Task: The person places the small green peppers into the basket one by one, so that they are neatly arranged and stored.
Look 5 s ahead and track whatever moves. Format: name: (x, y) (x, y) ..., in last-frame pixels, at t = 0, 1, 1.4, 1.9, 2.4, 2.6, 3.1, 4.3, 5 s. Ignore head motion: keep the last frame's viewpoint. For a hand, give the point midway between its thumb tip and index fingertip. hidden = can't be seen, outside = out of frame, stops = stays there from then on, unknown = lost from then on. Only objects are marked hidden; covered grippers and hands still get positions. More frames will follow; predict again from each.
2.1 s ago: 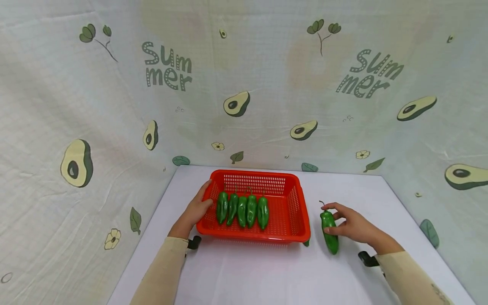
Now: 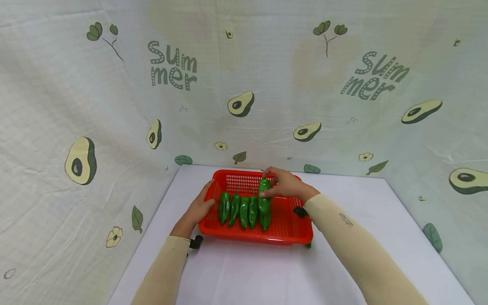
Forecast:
small green pepper: (265, 197) (262, 206) (263, 207) (262, 210) (264, 212) stops
small green pepper: (265, 218) (271, 216) (272, 217) (273, 217) (278, 217) stops
right hand: (264, 189) (260, 200) (261, 201) (261, 203) (262, 204) (262, 203) (267, 196) (319, 196) (315, 220)

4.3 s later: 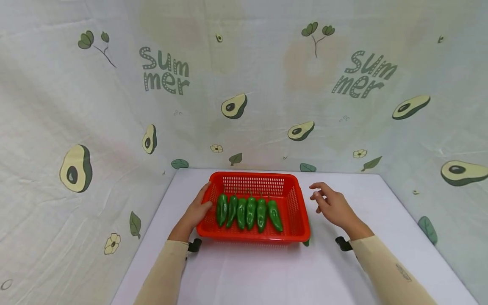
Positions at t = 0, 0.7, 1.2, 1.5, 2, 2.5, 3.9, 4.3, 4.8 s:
small green pepper: (307, 243) (307, 243) (307, 243) (307, 243) (310, 235) (310, 234) (322, 206) (311, 195) (286, 189)
right hand: (314, 194) (312, 219) (310, 218) (308, 218) (310, 223) (311, 223) (326, 197) (316, 185) (288, 181)

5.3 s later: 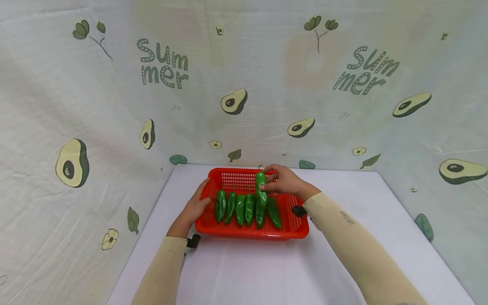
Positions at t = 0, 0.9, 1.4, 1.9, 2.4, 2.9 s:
small green pepper: (260, 213) (260, 213) (260, 213) (267, 216) (269, 216) (271, 216)
small green pepper: (262, 190) (253, 202) (252, 207) (256, 209) stops
right hand: (263, 182) (250, 194) (252, 201) (256, 203) stops

